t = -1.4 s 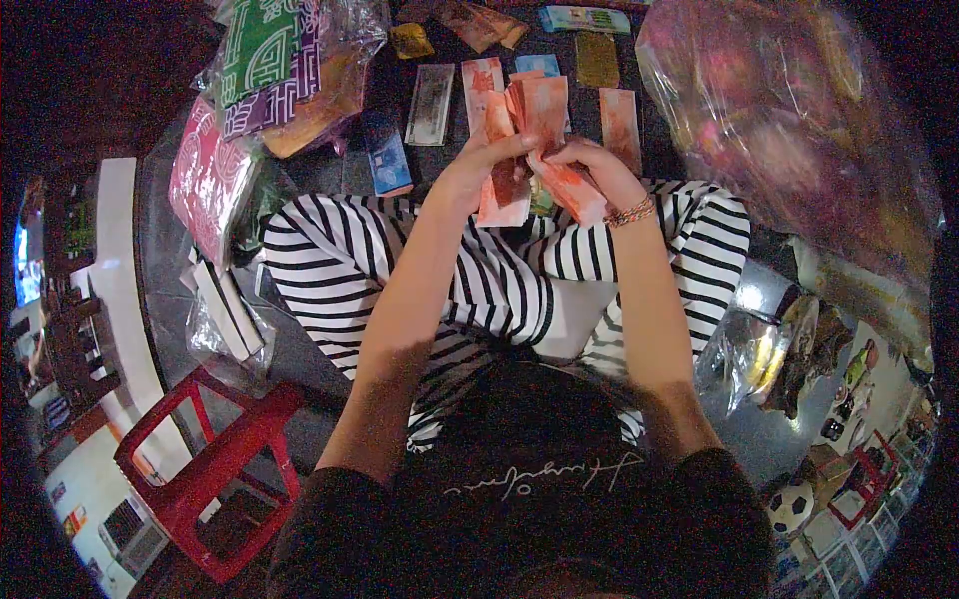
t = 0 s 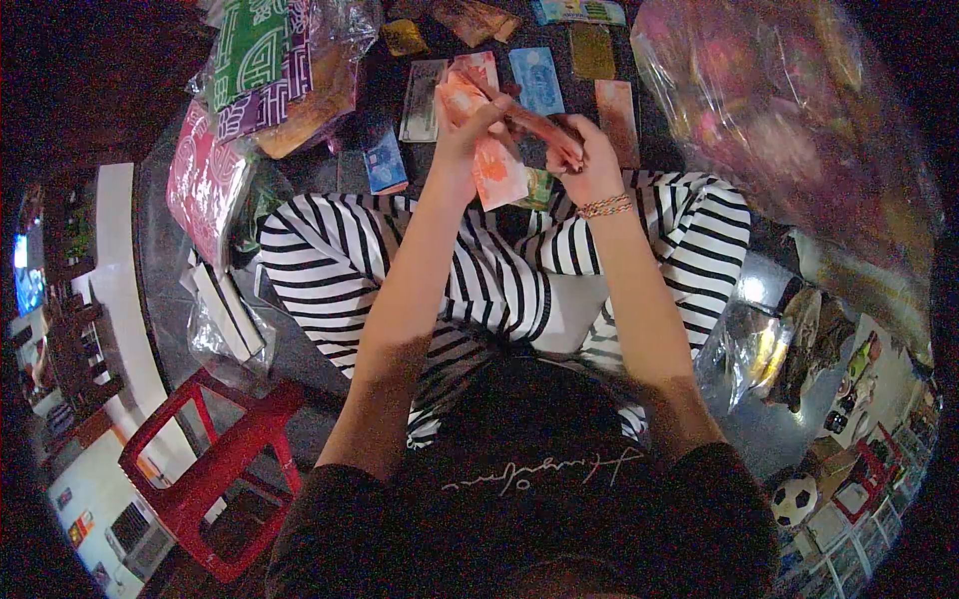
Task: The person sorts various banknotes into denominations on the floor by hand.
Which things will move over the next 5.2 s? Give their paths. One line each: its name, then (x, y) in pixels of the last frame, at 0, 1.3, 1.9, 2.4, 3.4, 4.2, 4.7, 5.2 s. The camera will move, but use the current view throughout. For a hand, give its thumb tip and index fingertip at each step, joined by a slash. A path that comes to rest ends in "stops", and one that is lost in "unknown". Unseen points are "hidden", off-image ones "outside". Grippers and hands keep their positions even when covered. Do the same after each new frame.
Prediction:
stack of orange-red banknotes: (536, 126) (549, 126) (551, 111) (504, 127) (512, 123) (523, 121) stops
small bunch of orange banknotes: (487, 147) (303, 170) (348, 145) (451, 120) (449, 122) (459, 126) stops
left hand: (501, 106)/(474, 81) (272, 126)/(282, 109) (324, 107)/(345, 93) (475, 113)/(463, 89) (436, 91)/(452, 88) (468, 103)/(469, 93) (455, 98)/(458, 94) (465, 100)/(462, 91)
right hand: (566, 119)/(549, 126) (562, 133)/(568, 113) (560, 114)/(563, 94) (510, 135)/(505, 110) (514, 139)/(507, 127) (510, 137)/(507, 113) unknown

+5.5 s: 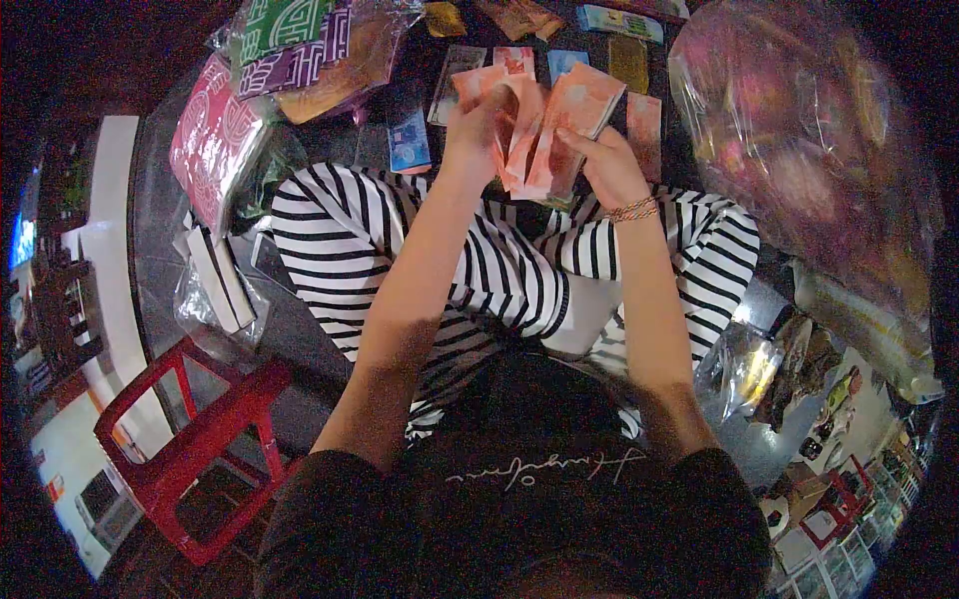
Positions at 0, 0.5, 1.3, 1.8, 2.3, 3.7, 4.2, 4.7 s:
stack of orange-red banknotes: (572, 127) (665, 130) (645, 109) (646, 111) (653, 111) (534, 137) (516, 145) (497, 135)
small bunch of orange banknotes: (499, 117) (525, 129) (476, 106) (523, 74) (531, 75) hidden hidden hidden
left hand: (505, 90)/(502, 83) (495, 91)/(493, 87) (474, 78)/(470, 70) (550, 89)/(515, 56) (542, 81)/(513, 53) (496, 74)/(515, 92) (457, 81)/(479, 96) (462, 81)/(458, 56)
right hand: (570, 131)/(563, 110) (679, 128)/(623, 83) (623, 130)/(639, 98) (618, 131)/(638, 110) (619, 130)/(639, 111) (536, 147)/(536, 126) (522, 164)/(528, 120) (523, 168)/(519, 118)

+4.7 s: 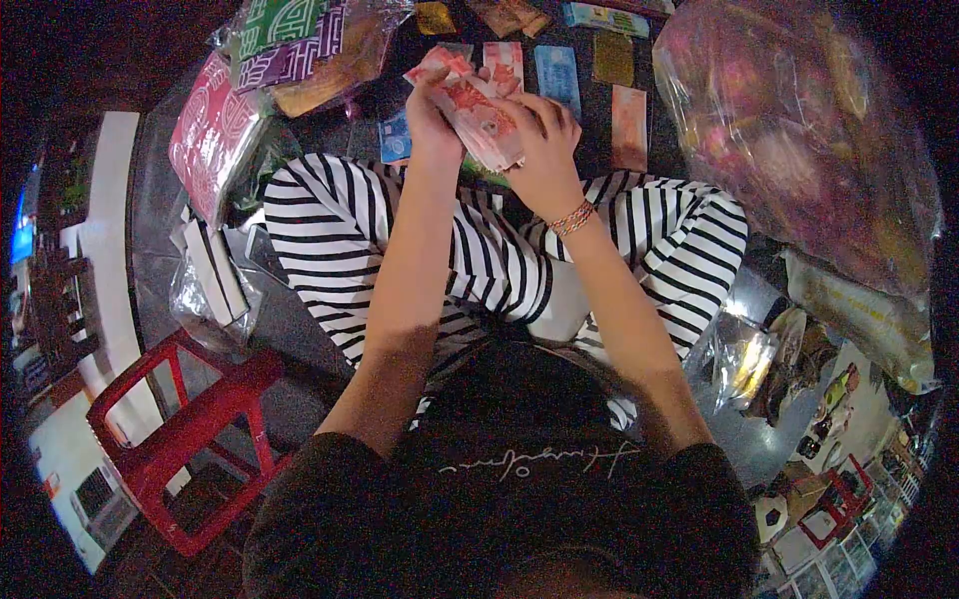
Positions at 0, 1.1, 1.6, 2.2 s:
stack of orange-red banknotes: (472, 114) (442, 141) (377, 120) (346, 129)
left hand: (447, 72)/(444, 50) (446, 77)/(452, 63) (224, 154)/(223, 148) (272, 122)/(278, 114)
right hand: (505, 153)/(499, 104) (502, 140)/(502, 127) (420, 129)/(428, 124) (503, 157)/(512, 130)

